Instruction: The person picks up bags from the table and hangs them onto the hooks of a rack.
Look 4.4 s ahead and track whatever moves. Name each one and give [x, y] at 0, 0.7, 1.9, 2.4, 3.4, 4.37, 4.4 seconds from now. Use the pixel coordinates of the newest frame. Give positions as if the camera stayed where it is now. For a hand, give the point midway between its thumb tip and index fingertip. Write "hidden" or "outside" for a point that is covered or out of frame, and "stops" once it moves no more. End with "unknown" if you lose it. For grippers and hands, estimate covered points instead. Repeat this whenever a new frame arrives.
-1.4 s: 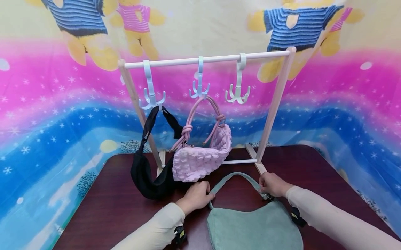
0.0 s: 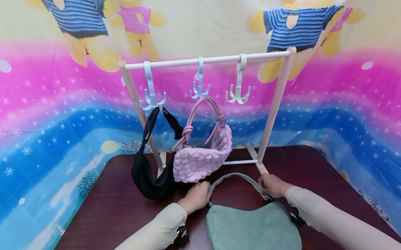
left hand: [211, 194] [211, 194] [211, 194] [213, 192] [217, 186] [219, 182] [219, 181]
right hand: [264, 193] [264, 193] [261, 189] [264, 186] [266, 177] [269, 171] [269, 170]

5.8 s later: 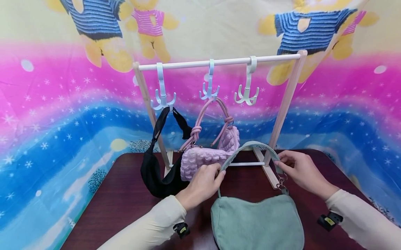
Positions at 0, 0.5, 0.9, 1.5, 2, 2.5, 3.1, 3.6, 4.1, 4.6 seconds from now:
green shoulder bag: [257, 223] [256, 222] [256, 221] [256, 220] [255, 218] [254, 217] [253, 215] [252, 211] [250, 206] [250, 200]
left hand: [226, 175] [226, 173] [226, 172] [225, 171] [226, 169] [226, 168] [227, 165] [226, 163] [227, 162] [228, 160]
right hand: [277, 164] [278, 163] [278, 164] [278, 161] [278, 160] [279, 159] [280, 156] [280, 151] [281, 147] [281, 143]

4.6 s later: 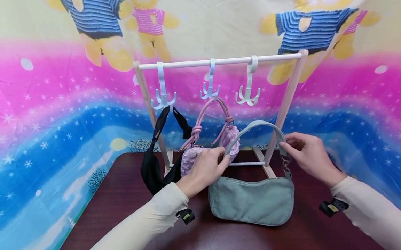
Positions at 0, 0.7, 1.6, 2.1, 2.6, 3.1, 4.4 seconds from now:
green shoulder bag: [251, 200] [250, 189] [249, 183] [249, 183] [249, 182] [249, 181] [249, 176]
left hand: [229, 160] [230, 157] [232, 154] [231, 153] [231, 153] [231, 152] [231, 146]
right hand: [282, 143] [283, 137] [283, 134] [282, 134] [282, 133] [282, 132] [281, 125]

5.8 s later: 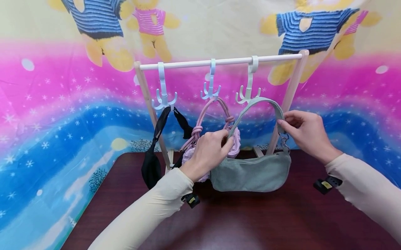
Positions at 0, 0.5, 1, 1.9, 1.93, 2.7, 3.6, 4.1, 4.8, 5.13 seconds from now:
left hand: [233, 141] [232, 140] [232, 136] [231, 133] [231, 132] [232, 131] [232, 131] [232, 131] [231, 133] [231, 135]
right hand: [281, 121] [280, 119] [279, 117] [275, 116] [275, 116] [274, 115] [270, 117] [271, 118] [270, 120] [270, 122]

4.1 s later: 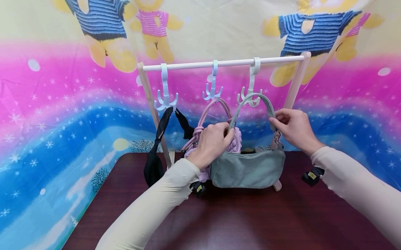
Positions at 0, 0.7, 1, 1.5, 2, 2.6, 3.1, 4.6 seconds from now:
green shoulder bag: [247, 169] [246, 170] [246, 171] [245, 173] [243, 174] [243, 175] stops
left hand: [234, 132] [233, 134] [232, 136] [231, 138] [231, 139] [231, 140] [230, 142] [229, 144]
right hand: [272, 119] [271, 122] [271, 123] [271, 125] [269, 127] [270, 128] [269, 129] [263, 133]

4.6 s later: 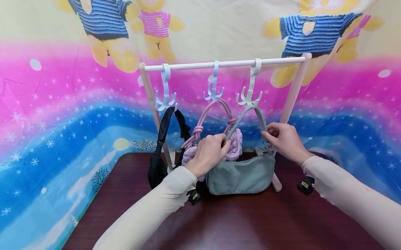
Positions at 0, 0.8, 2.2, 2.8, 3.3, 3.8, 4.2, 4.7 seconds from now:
left hand: [230, 145] [229, 146] [226, 148] [226, 150] [224, 151] [224, 152] [223, 153] [222, 156]
right hand: [264, 133] [262, 135] [263, 137] [263, 138] [263, 139] [264, 140] [264, 141] [264, 143]

